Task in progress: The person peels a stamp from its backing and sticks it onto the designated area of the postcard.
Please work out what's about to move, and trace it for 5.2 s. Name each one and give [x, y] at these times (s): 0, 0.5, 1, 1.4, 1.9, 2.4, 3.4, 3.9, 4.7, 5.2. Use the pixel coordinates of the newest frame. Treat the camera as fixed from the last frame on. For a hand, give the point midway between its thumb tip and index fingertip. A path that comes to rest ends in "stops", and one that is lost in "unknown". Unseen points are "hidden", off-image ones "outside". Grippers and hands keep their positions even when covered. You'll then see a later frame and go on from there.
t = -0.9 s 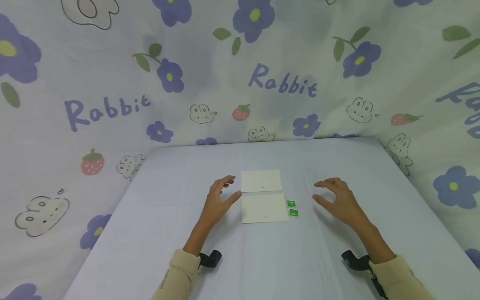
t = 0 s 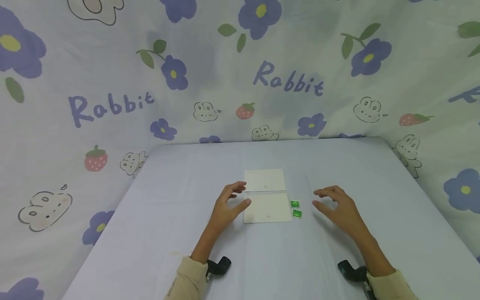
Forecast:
left hand: [240, 193] [243, 195] [247, 197] [250, 199] [253, 200] [257, 200] [263, 203] [268, 204] [275, 205] [280, 206]
right hand: [307, 199] [306, 202] [305, 204] [304, 206] [303, 207] [301, 208] [299, 211] stops

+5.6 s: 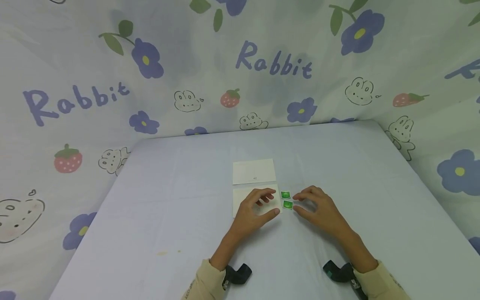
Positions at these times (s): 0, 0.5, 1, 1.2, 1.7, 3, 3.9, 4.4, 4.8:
green postage stamp: [288, 205] [288, 205] [288, 205] [288, 205] [287, 204] [286, 202] [284, 205] [282, 197] [280, 198]
right hand: [287, 206] [287, 206] [286, 206] [286, 206] [285, 207] [283, 204] [282, 205] [285, 201] [277, 203]

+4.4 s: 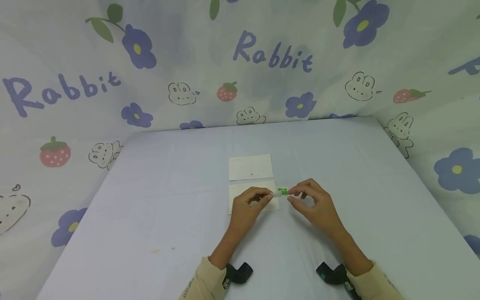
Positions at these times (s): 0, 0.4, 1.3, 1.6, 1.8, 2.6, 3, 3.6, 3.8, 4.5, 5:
green postage stamp: [280, 195] [277, 196] [274, 194] [274, 193] [275, 192] [276, 193] [276, 194] [275, 191] [273, 191] [272, 189] [265, 185]
left hand: [265, 196] [266, 197] [266, 199] [265, 198] [266, 198] [265, 197] [264, 196] [262, 195] [261, 194] [261, 193] [255, 188]
right hand: [282, 199] [275, 201] [270, 202] [269, 201] [270, 200] [275, 198] [277, 197] [284, 195] [284, 196] [285, 201] [282, 197]

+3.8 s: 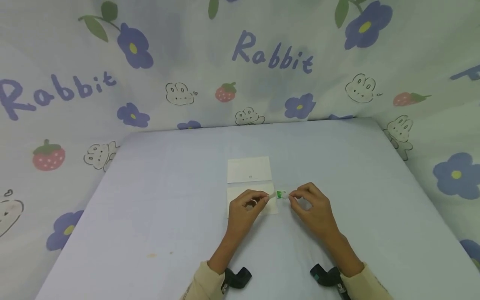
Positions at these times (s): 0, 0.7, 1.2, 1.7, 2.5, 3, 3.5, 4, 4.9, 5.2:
green postage stamp: [272, 195] [272, 194] [264, 189] [265, 193] [272, 192] [276, 184] [276, 174] [273, 170] [265, 171] [258, 184]
left hand: [261, 199] [261, 197] [254, 193] [254, 196] [259, 200] [245, 194] [225, 183] [224, 181] [227, 178] [238, 184]
right hand: [284, 200] [284, 205] [281, 201] [263, 202] [270, 195] [274, 186] [273, 175] [270, 170] [263, 169] [255, 183]

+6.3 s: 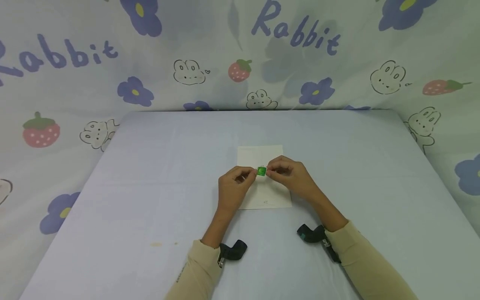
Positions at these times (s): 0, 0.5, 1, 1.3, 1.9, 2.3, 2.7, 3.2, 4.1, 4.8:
green postage stamp: [262, 171] [273, 164] [282, 156] [281, 155] [280, 150] stops
left hand: [249, 172] [243, 169] [234, 169] [232, 167] [232, 164] stops
right hand: [258, 173] [270, 164] [278, 158] [277, 156] [277, 150] [276, 148] [275, 148] [274, 148] [275, 143] [270, 150]

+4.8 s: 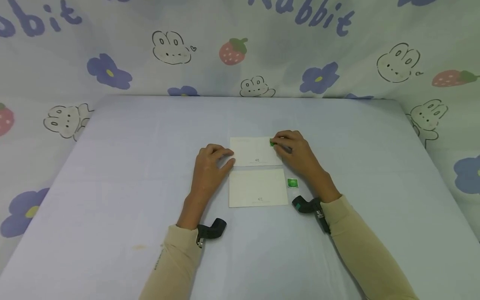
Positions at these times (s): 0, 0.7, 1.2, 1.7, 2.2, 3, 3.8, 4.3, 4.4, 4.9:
left hand: [225, 158] [225, 158] [225, 158] [225, 158] [225, 158] [225, 158] [225, 168] [227, 177] stops
right hand: [266, 144] [266, 147] [266, 143] [266, 143] [266, 147] [282, 151] [288, 178] [290, 183] stops

